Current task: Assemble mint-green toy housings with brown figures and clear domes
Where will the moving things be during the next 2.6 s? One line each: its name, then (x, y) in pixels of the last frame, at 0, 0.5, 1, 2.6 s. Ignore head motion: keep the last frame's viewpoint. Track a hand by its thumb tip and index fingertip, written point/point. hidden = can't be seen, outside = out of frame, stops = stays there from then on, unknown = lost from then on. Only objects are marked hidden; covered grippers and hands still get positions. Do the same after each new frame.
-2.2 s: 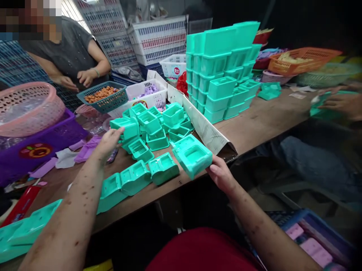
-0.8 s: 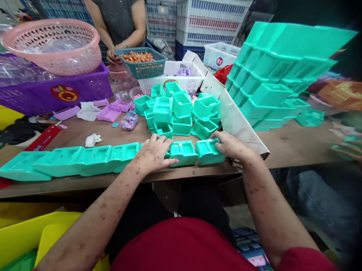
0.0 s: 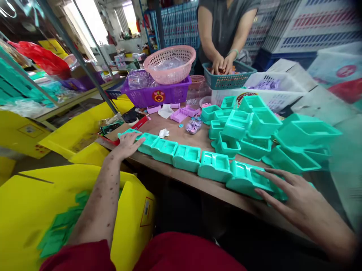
mint-green toy housing: (288, 188) (292, 195) (299, 195) (299, 195)
left hand: (143, 138)/(142, 135) (146, 136)/(142, 130) (180, 165)/(187, 144) (180, 199)/(176, 191)
right hand: (260, 191)/(257, 172) (288, 202)/(283, 187) (232, 227)/(225, 218) (252, 265)/(244, 241)

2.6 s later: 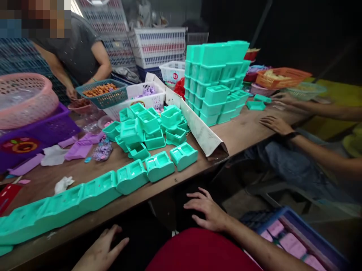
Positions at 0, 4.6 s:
left hand: (124, 238)/(122, 233) (149, 107)/(144, 104)
right hand: (194, 221)/(184, 211) (194, 182)/(200, 172)

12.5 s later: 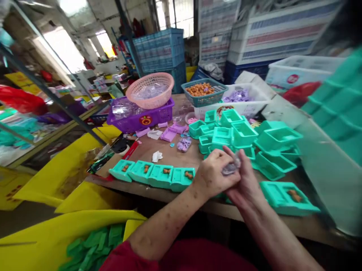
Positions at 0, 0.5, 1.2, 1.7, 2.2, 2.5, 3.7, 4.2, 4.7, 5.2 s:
handful of clear plastic domes: (230, 167) (249, 170) (346, 270) outside (344, 268) (332, 260) (326, 256) (324, 255) (342, 264) (337, 257)
clear dome with label: hidden hidden (315, 195) (300, 194) (297, 192) (302, 196) hidden hidden (301, 195) (297, 198)
left hand: (235, 171)/(234, 164) (256, 175)/(259, 157) (317, 190)/(307, 174) (306, 189)/(304, 185) (312, 203)/(303, 194) (309, 201)/(306, 191) (302, 210)/(307, 201) (295, 207)/(317, 205) (316, 205)/(307, 193) (314, 206)/(292, 188)
right hand: (239, 147)/(224, 148) (249, 156)/(245, 159) (350, 237)/(338, 248) outside (350, 244)/(343, 255) (335, 236)/(334, 249) (329, 232)/(331, 245) (326, 232)/(330, 244) (345, 238)/(346, 253) (337, 232)/(337, 244)

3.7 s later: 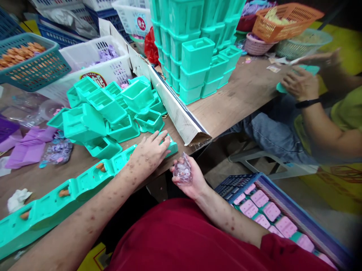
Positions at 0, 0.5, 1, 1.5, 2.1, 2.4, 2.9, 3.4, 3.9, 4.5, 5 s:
handful of clear plastic domes: (183, 170) (182, 170) (184, 171) (184, 167) (185, 166) (176, 174) (153, 189) (144, 200) (149, 187) stops
clear dome with label: hidden hidden hidden hidden hidden hidden (139, 168) (121, 180) (118, 157) (126, 151) (132, 154)
left hand: (168, 150)/(170, 140) (163, 151)/(172, 140) (168, 142)/(167, 135) (170, 143)/(163, 136) (168, 137)/(161, 136) (174, 155)/(168, 146) (137, 176)/(137, 158) (110, 189)/(112, 180) (120, 155)/(125, 153) (125, 152)/(131, 147) (134, 153)/(135, 144)
right hand: (182, 153)/(183, 161) (182, 154)/(182, 161) (183, 153)/(184, 163) (183, 151)/(183, 159) (183, 150)/(184, 158) (173, 155)/(173, 162) (147, 166)/(149, 176) (133, 181)/(140, 189) (140, 170)/(144, 179) (142, 169)/(145, 175) (140, 169)/(142, 176)

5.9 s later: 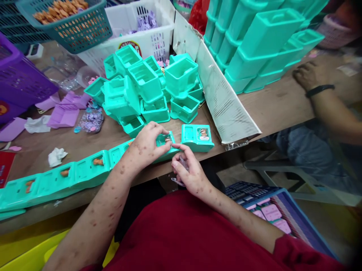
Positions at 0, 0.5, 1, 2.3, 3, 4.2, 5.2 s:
mint-green toy housing: (120, 154) (120, 154) (120, 154) (120, 154) (120, 154) (120, 154) (127, 156)
handful of clear plastic domes: (181, 170) (179, 168) (179, 166) (166, 191) (163, 191) (150, 221) (150, 180)
clear dome with label: hidden hidden hidden hidden hidden (129, 229) (127, 149)
left hand: (171, 141)/(170, 136) (172, 139)/(174, 129) (170, 133)/(170, 136) (126, 158)/(132, 150) (167, 207)/(169, 182) (129, 239)/(130, 237) (132, 152)/(125, 145)
right hand: (172, 161)/(172, 147) (171, 160)/(172, 146) (171, 160)/(172, 146) (160, 168)/(157, 169) (157, 166)/(156, 168) (130, 212)/(137, 218) (141, 180)/(137, 151)

